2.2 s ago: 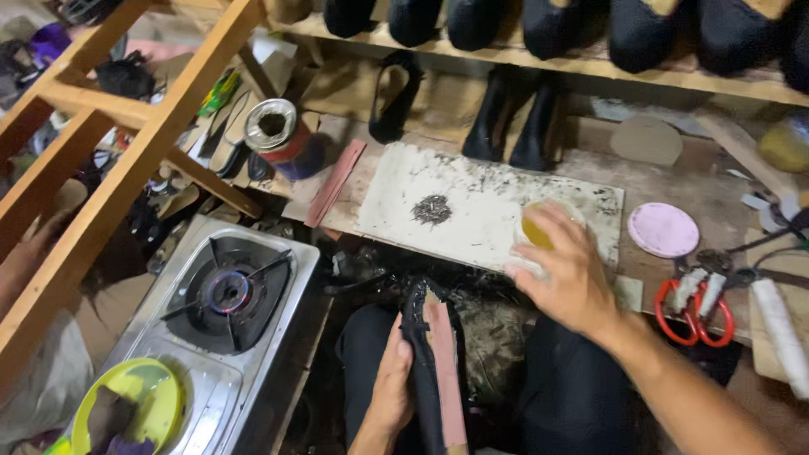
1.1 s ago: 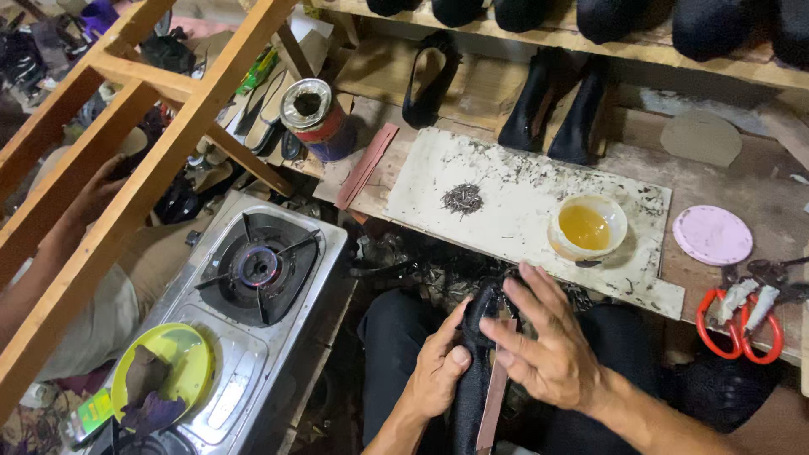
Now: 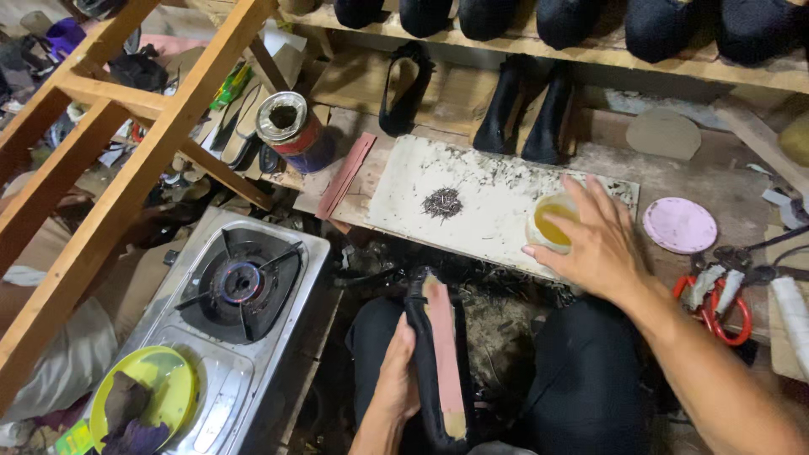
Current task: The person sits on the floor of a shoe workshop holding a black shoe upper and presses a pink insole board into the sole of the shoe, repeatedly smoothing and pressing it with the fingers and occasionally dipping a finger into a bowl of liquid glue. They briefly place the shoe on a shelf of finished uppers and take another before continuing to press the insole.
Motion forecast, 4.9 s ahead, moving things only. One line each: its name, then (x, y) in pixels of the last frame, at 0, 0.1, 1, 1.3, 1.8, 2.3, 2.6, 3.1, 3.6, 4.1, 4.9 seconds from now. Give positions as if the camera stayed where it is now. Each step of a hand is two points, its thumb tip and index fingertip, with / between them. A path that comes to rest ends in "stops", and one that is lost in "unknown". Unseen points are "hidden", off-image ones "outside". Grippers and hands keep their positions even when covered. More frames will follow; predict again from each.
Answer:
black shoe with pink insole board: (440, 358) (445, 363) (475, 375) (447, 363) (461, 361) (476, 366) (469, 359) (460, 343) (482, 342) (485, 351) (462, 323)
left hand: (407, 326)/(422, 302) (414, 330)/(421, 300) (447, 329)/(455, 302) (418, 338)/(433, 310) (433, 343)/(448, 311) (451, 345)/(466, 312) (437, 336)/(452, 309) (433, 341)/(441, 306) (459, 339)/(467, 296) (462, 353)/(465, 309) (435, 319)/(440, 286)
right hand: (529, 260)/(542, 224) (539, 260)/(552, 219) (497, 342)/(480, 334) (534, 253)/(548, 224) (535, 294)/(531, 296) (498, 345)/(475, 322) (511, 324)/(500, 308) (553, 246)/(569, 240) (498, 351)/(479, 322) (502, 326)/(487, 305) (553, 271)/(553, 283)

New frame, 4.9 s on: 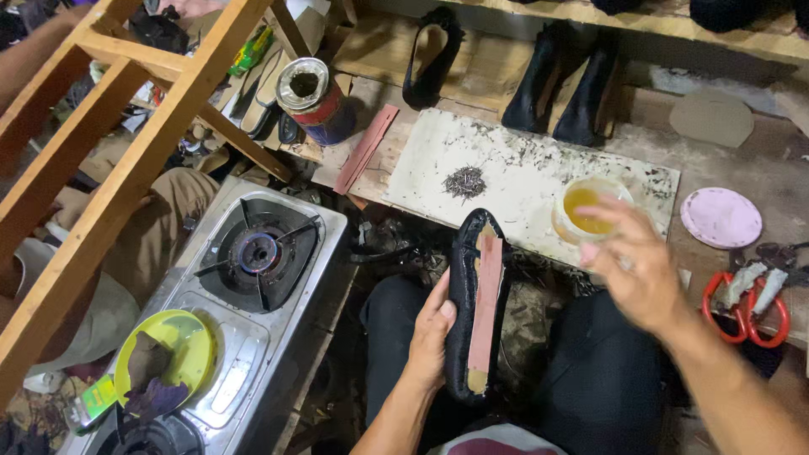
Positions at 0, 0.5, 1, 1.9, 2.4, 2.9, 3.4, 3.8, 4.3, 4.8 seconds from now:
black shoe with pink insole board: (478, 307) (498, 303) (481, 294) (496, 280) (510, 288) (492, 297) (499, 299) (506, 305) (510, 313) (506, 308)
left hand: (450, 302)/(457, 268) (474, 305)/(478, 263) (451, 296)/(458, 264) (468, 283)/(472, 250) (480, 279)/(492, 252) (467, 282)/(484, 262) (472, 284)/(490, 263) (482, 290)/(496, 272) (487, 295)/(509, 279) (481, 295)/(497, 272)
right hand: (578, 260)/(576, 272) (513, 341)/(497, 311) (515, 349)/(508, 323) (502, 399)/(486, 349) (513, 380)/(493, 346) (572, 265)/(578, 248) (549, 313)/(544, 299) (505, 385)/(481, 360) (506, 392)/(482, 369) (522, 402)/(498, 379)

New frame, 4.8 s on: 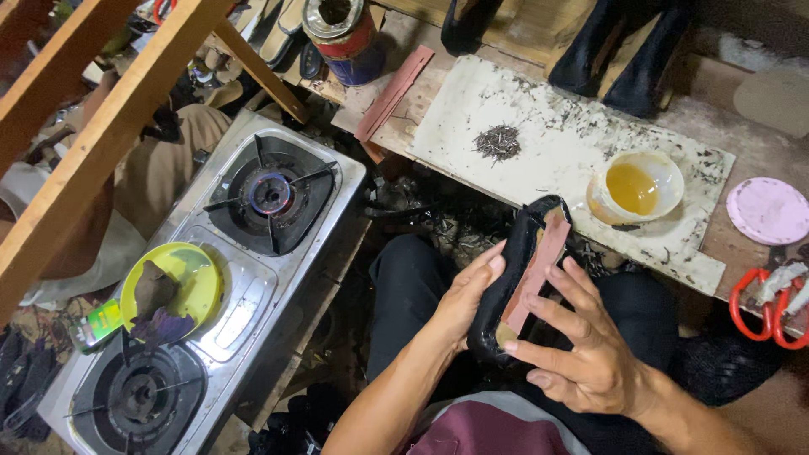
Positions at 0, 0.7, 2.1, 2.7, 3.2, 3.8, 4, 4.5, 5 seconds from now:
black shoe with pink insole board: (521, 278) (480, 273) (482, 279) (474, 306) (501, 283) (531, 273) (526, 273) (517, 266) (532, 268)
left hand: (498, 263)/(516, 241) (456, 274)/(459, 225) (437, 269)/(454, 229) (417, 284)/(489, 262) (463, 267)/(497, 237) (495, 261)/(526, 224) (489, 256)/(522, 224) (476, 247)/(510, 220) (495, 244)/(526, 218)
right hand: (529, 372)/(508, 348) (614, 232)/(630, 213) (564, 293)/(546, 252) (585, 213)/(611, 185) (614, 226)/(601, 237) (521, 314)/(510, 279) (524, 332)/(506, 309) (601, 217)/(626, 197) (516, 342)/(508, 298)

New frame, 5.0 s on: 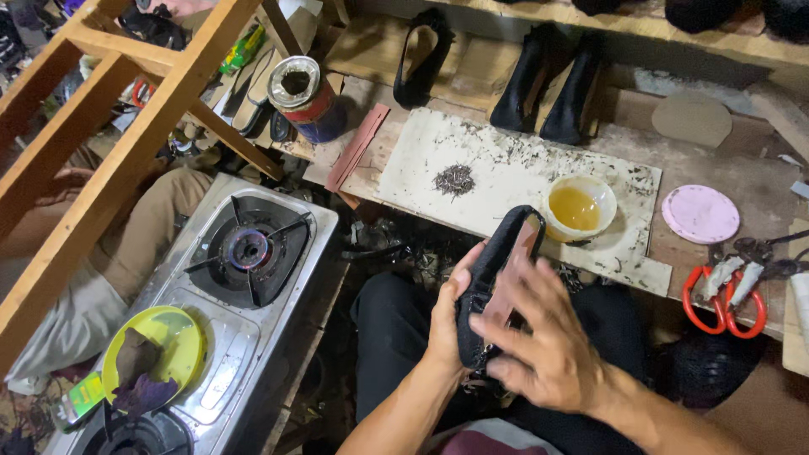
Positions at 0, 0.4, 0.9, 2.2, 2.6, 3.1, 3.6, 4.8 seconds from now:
black shoe with pink insole board: (499, 291) (497, 292) (491, 300) (495, 317) (493, 310) (487, 311) (468, 312) (488, 311)
left hand: (461, 272)/(489, 245) (460, 277)/(487, 250) (449, 280)/(482, 262) (464, 293)/(492, 284) (464, 299)/(480, 267) (447, 307)/(468, 268) (435, 315)/(445, 270) (458, 296)/(467, 266)
right hand: (491, 364)/(478, 322) (496, 351)/(479, 320) (516, 328)/(510, 308) (495, 395)/(474, 369) (500, 366)/(483, 347) (517, 339)/(507, 318) (553, 246)/(570, 219) (496, 380)/(480, 355)

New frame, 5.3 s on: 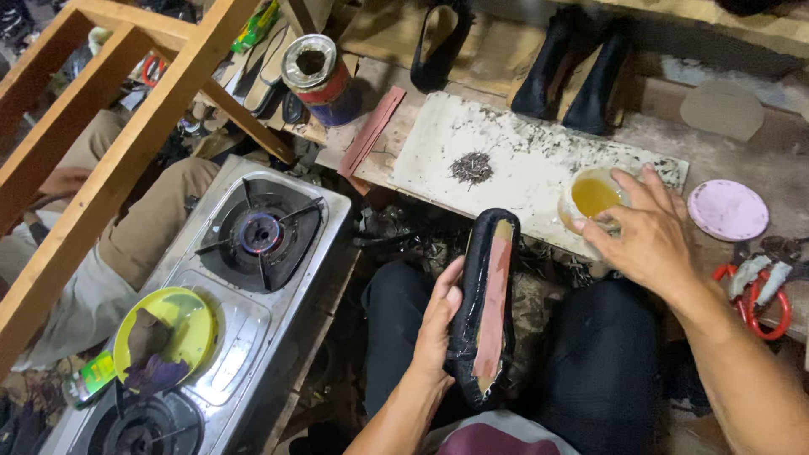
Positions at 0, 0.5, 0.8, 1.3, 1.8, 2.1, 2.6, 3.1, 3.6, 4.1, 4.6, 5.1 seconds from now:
black shoe with pink insole board: (487, 307) (504, 304) (502, 296) (505, 300) (513, 318) (510, 327) (487, 322) (489, 323) (494, 320) (477, 321) (482, 322) (485, 323)
left hand: (453, 288)/(468, 260) (472, 290)/(485, 257) (474, 286)/(480, 252) (477, 296)/(482, 260) (482, 312)/(493, 271) (480, 315)/(499, 279) (451, 306)/(474, 277) (458, 306)/(479, 276) (465, 310)/(482, 276) (444, 304)/(468, 274) (448, 307)/(473, 276) (450, 309)/(476, 280)
right hand: (586, 230)/(605, 225) (508, 343)/(500, 288) (502, 369)/(487, 344) (507, 355)/(491, 333) (523, 337)/(507, 317) (537, 301)/(522, 282) (587, 238)/(594, 217) (571, 258)/(571, 241) (528, 277)/(521, 249) (587, 237)/(603, 225) (524, 281)/(523, 244) (520, 280)/(517, 250)

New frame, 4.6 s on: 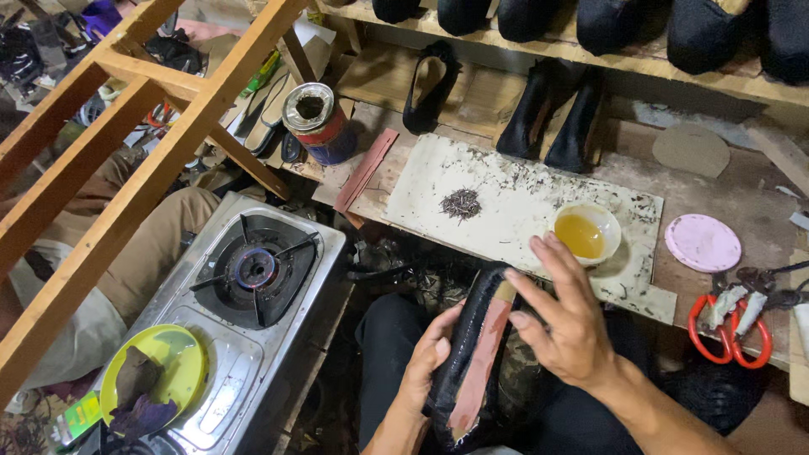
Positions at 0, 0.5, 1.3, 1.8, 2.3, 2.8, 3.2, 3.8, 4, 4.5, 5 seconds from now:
black shoe with pink insole board: (475, 354) (478, 355) (458, 350) (477, 351) (483, 351) (455, 323) (469, 354) (473, 352) (484, 353) (467, 345) (481, 350)
left hand: (441, 340)/(465, 307) (444, 341)/(468, 311) (424, 333)/(450, 305) (450, 352)/(466, 314) (454, 352)/(469, 316) (427, 332)/(417, 277) (387, 328)/(464, 318) (442, 356)/(464, 314) (453, 359)/(473, 315) (441, 343)/(454, 307) (450, 348)/(472, 311)
right hand: (514, 313)/(512, 276) (510, 311)/(506, 282) (555, 278)/(559, 265) (512, 323)/(510, 287) (514, 305)/(509, 282) (517, 373)/(507, 315) (548, 353)/(532, 276) (574, 261)/(592, 259) (551, 312)/(536, 292) (555, 267)/(569, 234) (566, 308)/(538, 300)

